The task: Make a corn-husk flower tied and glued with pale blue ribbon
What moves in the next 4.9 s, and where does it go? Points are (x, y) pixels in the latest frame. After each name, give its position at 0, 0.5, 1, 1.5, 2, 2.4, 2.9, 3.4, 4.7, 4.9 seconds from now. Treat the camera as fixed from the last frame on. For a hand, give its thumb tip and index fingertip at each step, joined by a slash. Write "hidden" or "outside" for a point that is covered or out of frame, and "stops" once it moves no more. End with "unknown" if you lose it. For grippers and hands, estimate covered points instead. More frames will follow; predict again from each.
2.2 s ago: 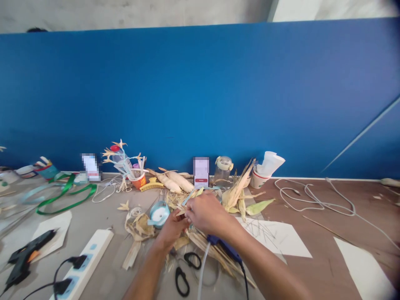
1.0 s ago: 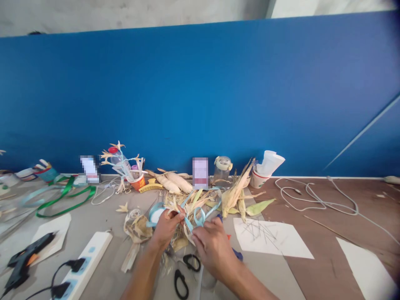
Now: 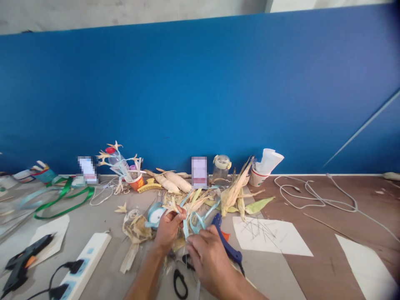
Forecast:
corn-husk flower on a stem: (181, 212) (182, 214) (186, 215) stops
pale blue ribbon: (186, 230) (186, 234) (185, 240) (184, 240) (193, 237) (191, 221) (191, 218) (192, 217) (189, 215) (189, 215)
left hand: (185, 213)/(181, 216) (187, 214)/(182, 214) (191, 217)/(187, 216) (193, 221)/(190, 216) (192, 215)/(192, 220) (190, 215)/(190, 215) (194, 216)/(190, 221) (194, 217)/(192, 217) stops
right hand: (192, 244)/(190, 252) (191, 230)/(193, 226) (189, 226)/(189, 225) (192, 224)/(194, 227) (193, 219)/(196, 222) (190, 223)/(194, 225) (189, 224)/(193, 227) (191, 221)/(196, 223) (189, 217)/(193, 221) (189, 216)/(192, 221)

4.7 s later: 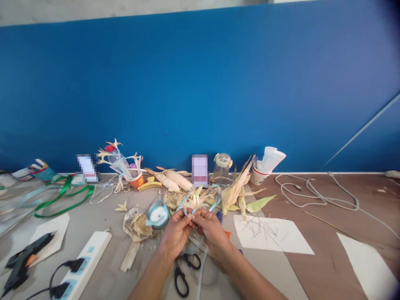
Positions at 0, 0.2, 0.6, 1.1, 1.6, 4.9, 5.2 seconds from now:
blue hot glue gun: (219, 219) (219, 219) (219, 219) (219, 219) (216, 236) hidden (189, 234)
corn-husk flower on a stem: (189, 212) (189, 212) (189, 212) (182, 210) (177, 209) (170, 207) (172, 207)
pale blue ribbon: (190, 213) (190, 214) (189, 214) (188, 220) (191, 226) (183, 221) (183, 223)
left hand: (194, 214)/(192, 212) (194, 215)/(191, 213) (193, 213)/(192, 213) (187, 209)/(185, 213) (183, 208)/(182, 209) (175, 206)/(172, 211) (175, 206)/(173, 210)
right hand: (190, 215)/(194, 220) (190, 215)/(193, 220) (190, 216)/(193, 220) (191, 221)/(188, 218) (225, 244)/(222, 230) unknown

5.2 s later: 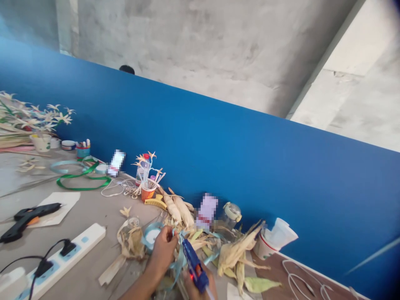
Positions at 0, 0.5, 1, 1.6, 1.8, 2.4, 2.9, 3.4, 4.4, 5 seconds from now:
blue hot glue gun: (194, 265) (194, 265) (194, 266) (193, 267) (193, 267) (193, 268) (207, 273) (209, 281) hidden hidden
corn-husk flower on a stem: (175, 232) (176, 232) (176, 233) (176, 233) (176, 233) (176, 232) (174, 229) (179, 234) (189, 244) (191, 245)
pale blue ribbon: (179, 257) (179, 258) (178, 259) (179, 259) (179, 259) (179, 258) (181, 255) (184, 256) (191, 258) (191, 261)
right hand: (185, 269)/(187, 277) (185, 268)/(187, 277) (185, 268)/(186, 279) (184, 269)/(186, 281) (184, 270)/(186, 281) (185, 271)/(186, 280) (200, 280)/(206, 280) (204, 293)/(212, 284) (196, 242)/(196, 251) (199, 245)/(200, 252)

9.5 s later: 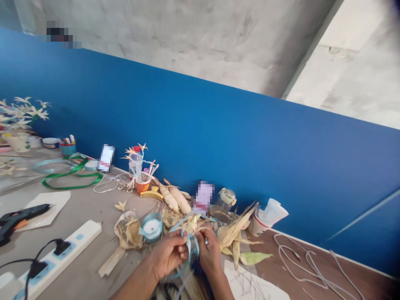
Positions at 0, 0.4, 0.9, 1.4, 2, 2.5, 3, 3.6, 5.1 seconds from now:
corn-husk flower on a stem: (188, 234) (186, 233) (188, 234) (185, 232) (187, 232) (193, 231) (190, 232) (189, 231) (182, 252)
pale blue ribbon: (191, 246) (188, 247) (188, 253) (185, 250) (189, 245) (196, 254) (195, 258) (193, 262) (191, 275)
left hand: (189, 239)/(185, 236) (187, 234)/(180, 232) (192, 235)/(185, 234) (189, 231)/(183, 231) (191, 234)/(186, 232) (194, 237)/(191, 231) (193, 236)/(189, 232) (190, 233)/(186, 229) (192, 240)/(195, 238)
right hand: (197, 232)/(196, 240) (197, 233)/(196, 232) (190, 231)/(191, 238) (188, 236)/(186, 235) (191, 235)/(188, 236) (195, 234)/(195, 231) (193, 240)/(191, 235) (192, 240)/(194, 239) (186, 258)/(183, 249)

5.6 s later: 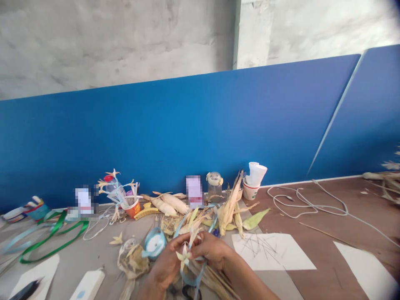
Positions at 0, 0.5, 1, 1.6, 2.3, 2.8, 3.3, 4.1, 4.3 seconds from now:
corn-husk flower on a stem: (184, 257) (181, 262) (183, 253) (180, 244) (186, 239) (184, 238) (185, 238) (162, 234) (185, 239)
pale blue ribbon: (198, 272) (195, 276) (194, 271) (192, 268) (189, 256) (187, 255) (188, 247) (180, 244) (197, 241)
left hand: (192, 248)/(194, 237) (190, 251)/(193, 248) (192, 248)/(193, 238) (189, 242)/(183, 239) (187, 239)/(187, 237) (185, 238)/(185, 236) (187, 241)/(185, 240) (165, 239)/(165, 234) (182, 245)/(180, 244)

